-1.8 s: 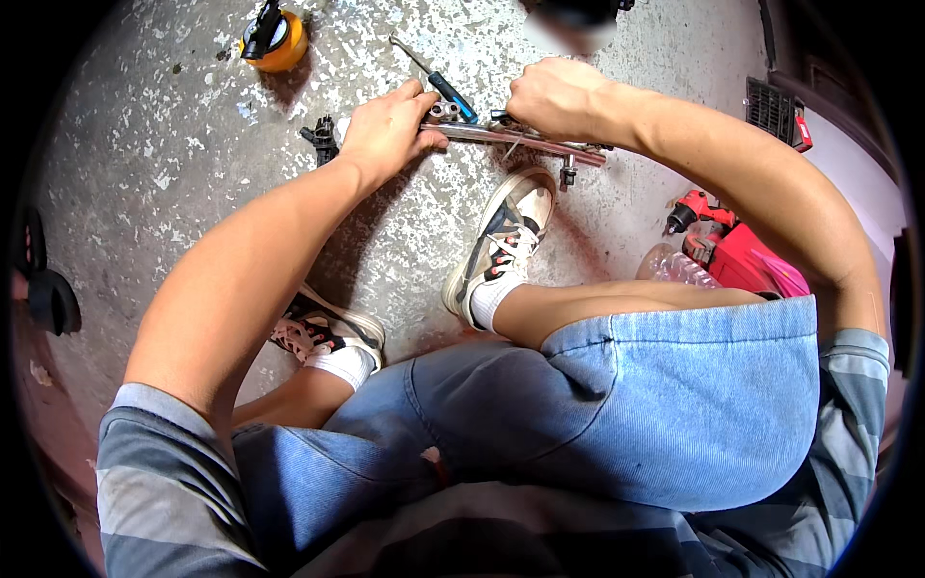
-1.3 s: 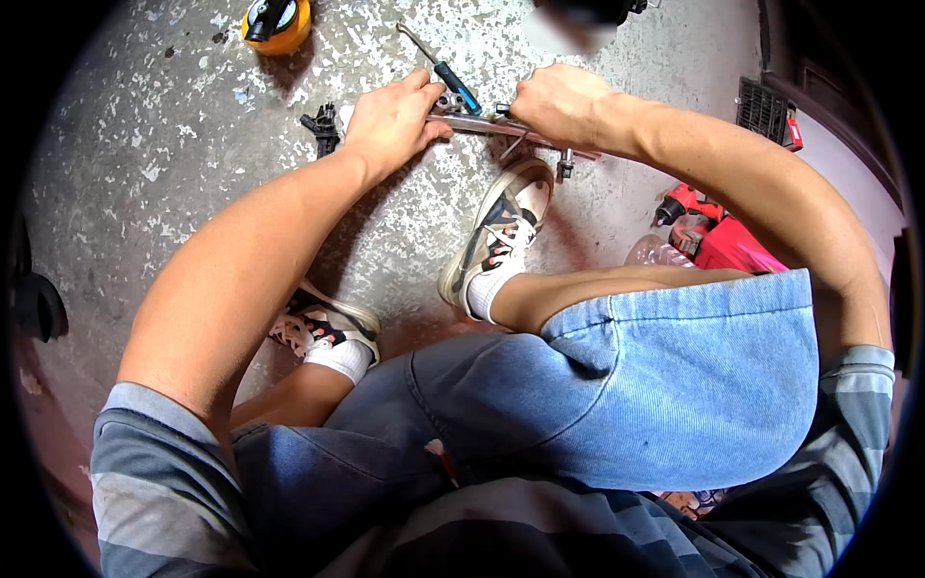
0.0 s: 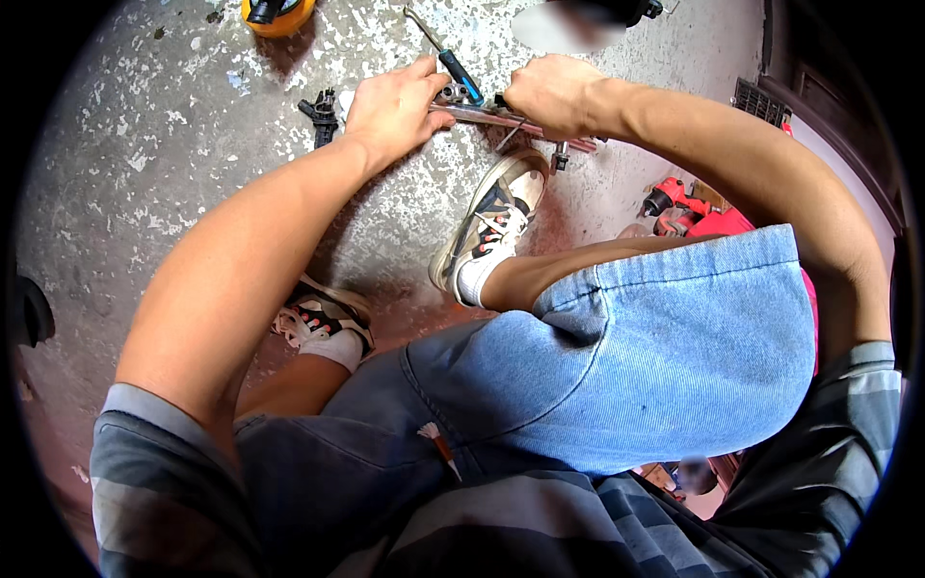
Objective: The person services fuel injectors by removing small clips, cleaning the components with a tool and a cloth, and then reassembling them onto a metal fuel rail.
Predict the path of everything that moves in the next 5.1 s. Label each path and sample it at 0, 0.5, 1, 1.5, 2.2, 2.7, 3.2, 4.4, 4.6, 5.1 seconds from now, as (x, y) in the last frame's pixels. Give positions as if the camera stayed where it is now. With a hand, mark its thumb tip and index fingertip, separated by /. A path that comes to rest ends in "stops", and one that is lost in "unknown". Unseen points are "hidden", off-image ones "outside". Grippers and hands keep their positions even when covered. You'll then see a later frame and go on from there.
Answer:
metal fuel rail with attached injectors: (499, 120) (502, 121) (509, 118) (508, 113) (515, 119) (515, 120) (517, 128) (503, 125) (514, 128) (505, 137)
small blue-handled pick tool: (512, 131) (561, 94) (616, 57) (567, 77) (597, 87) (536, 62) (542, 116) (532, 133) (543, 161) (529, 155)
small white cloth: (347, 100) (346, 97) (363, 112) (380, 128) hidden hidden hidden (408, 108) (423, 117) (413, 131)
left hand: (450, 116)/(445, 80) (452, 111)/(440, 71) (448, 84)/(420, 69) (443, 79)/(408, 77) (447, 87)/(415, 74) (445, 87)/(417, 72) (442, 108)/(432, 83) (429, 119)/(410, 77) (445, 131)/(434, 89) (433, 136)/(427, 97)
right hand: (544, 113)/(537, 108) (539, 94)/(540, 91) (601, 53)/(595, 40) (553, 70)/(539, 71) (586, 71)/(571, 67) (509, 55)/(513, 67) (518, 104)/(519, 102) (510, 120)/(512, 107) (525, 153)/(535, 136) (495, 160)/(475, 135)

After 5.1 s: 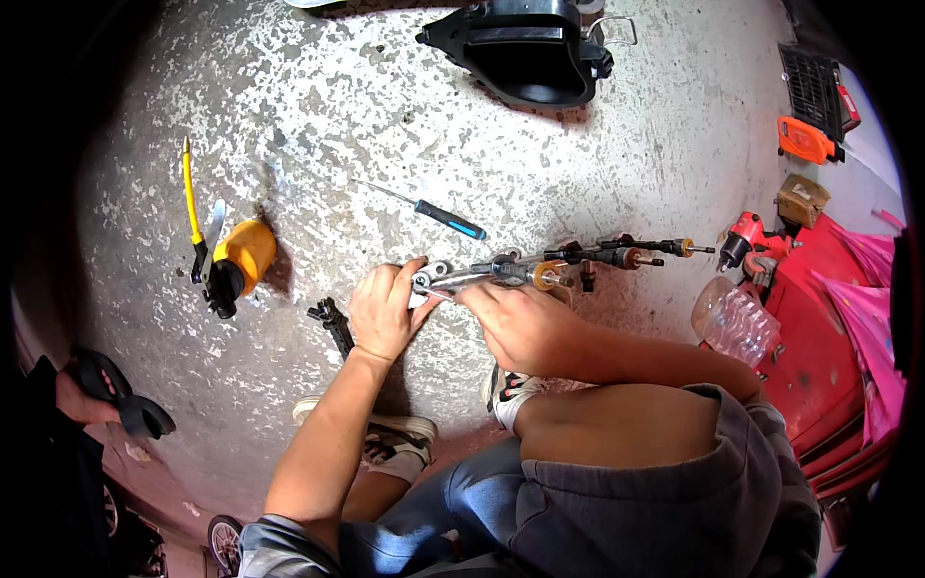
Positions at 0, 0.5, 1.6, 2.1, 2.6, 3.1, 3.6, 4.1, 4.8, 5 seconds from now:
metal fuel rail with attached injectors: (513, 273) (511, 272) (528, 270) (537, 271) (542, 268) (505, 276) (520, 279) (522, 283) (528, 279) (514, 274)
small blue-handled pick tool: (521, 340) (478, 323) (384, 252) (366, 243) (339, 298) (400, 464) (467, 438) (486, 437) (444, 344) (432, 286)
small white cloth: (418, 298) (418, 299) (422, 301) (423, 300) (423, 295) (421, 292) (419, 286) (412, 287) (376, 268) (365, 262)
left hand: (441, 293)/(420, 260) (444, 294)/(424, 259) (438, 297)/(417, 277) (443, 295)/(423, 266) (445, 293)/(424, 263) (446, 289)/(422, 259) (444, 286)/(420, 257) (437, 286)/(418, 256) (394, 264)/(393, 250) (372, 259)/(367, 254)
right hand: (491, 320)/(466, 301) (466, 343)/(452, 323) (415, 266)/(422, 264) (416, 258)/(428, 250) (418, 249)/(423, 246) (476, 326)/(466, 316) (470, 319)/(458, 307) (471, 327)/(459, 314) (450, 272)/(436, 241) (443, 241)/(432, 206)

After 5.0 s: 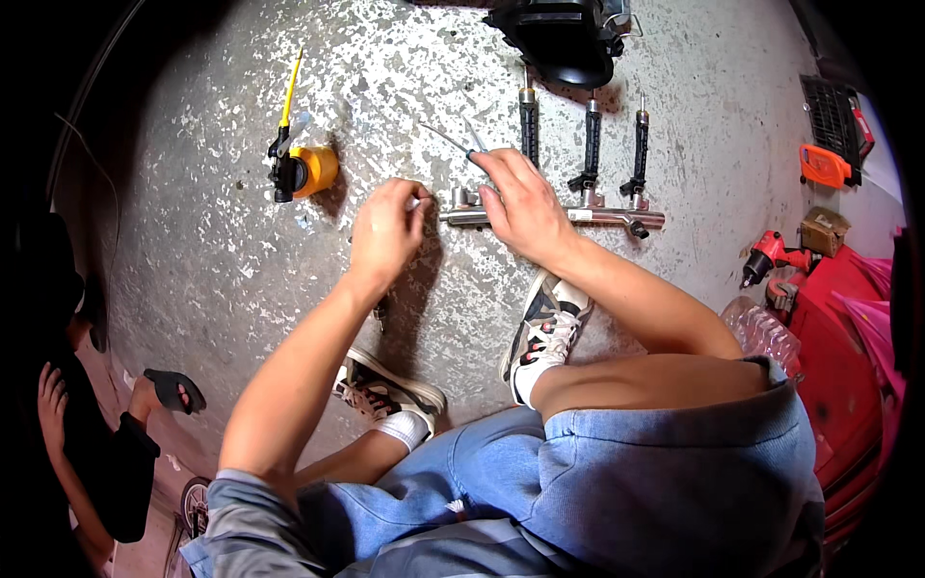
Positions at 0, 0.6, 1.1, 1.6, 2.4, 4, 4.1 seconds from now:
metal fuel rail with attached injectors: (567, 217) (567, 217) (567, 217) (567, 217) (567, 217) (527, 215) (527, 214)
black fuel injector: (372, 261) (372, 261) (373, 264) (329, 259) (338, 258) (564, 213) (561, 212)
small blue-handled pick tool: (477, 149) (444, 60) stops
small white cloth: (413, 204) (239, 288) (290, 266) (254, 284) (268, 295) (452, 219) (465, 215)
left hand: (420, 202)/(416, 198) (262, 270)/(266, 266) (305, 244)/(316, 238) (275, 258)/(291, 240) (296, 271)/(290, 238) (442, 226)/(447, 195) (447, 225)/(460, 199)
right hand: (486, 188)/(480, 157) (435, 280)/(455, 257) (366, 282)/(364, 255) (326, 285)/(312, 258) (342, 289)/(333, 287) (556, 226)/(573, 217) (557, 228)/(573, 219)

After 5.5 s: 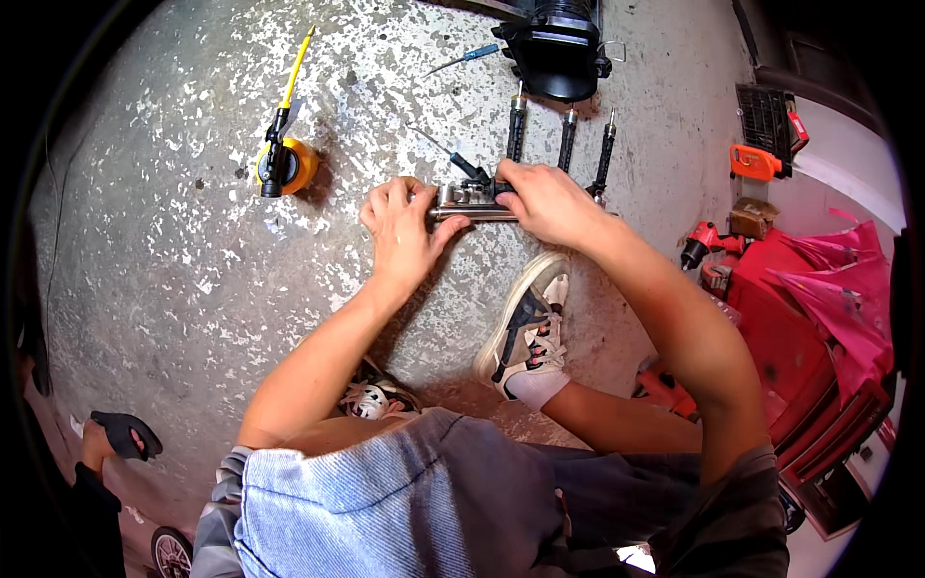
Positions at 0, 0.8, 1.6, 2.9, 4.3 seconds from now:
metal fuel rail with attached injectors: (503, 212) (505, 207) (513, 241) (499, 249) (484, 243)
black fuel injector: (497, 189) (517, 195) (497, 248) (472, 223) (467, 223)
left hand: (463, 222)/(434, 195) (467, 206)/(442, 187) (458, 240)/(449, 219) (457, 249)/(451, 226) (459, 252)/(455, 227)
right hand: (505, 197)/(512, 184) (519, 208)/(527, 194) (507, 262)/(516, 253) (497, 219)/(499, 220) (502, 230)/(502, 231)

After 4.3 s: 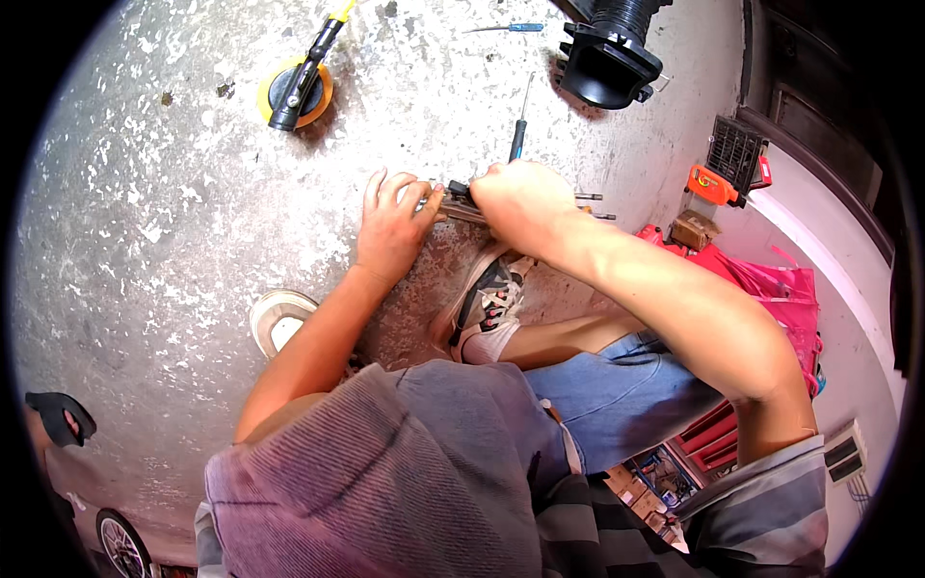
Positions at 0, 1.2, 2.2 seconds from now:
metal fuel rail with attached injectors: (480, 217) (500, 219) (502, 223)
black fuel injector: (464, 192) (506, 188) (494, 189)
left hand: (440, 217)/(442, 191) (452, 216)/(446, 184) (453, 199)/(447, 170)
right hand: (500, 207)/(497, 208) (512, 206)/(526, 207) (507, 206)/(523, 200)

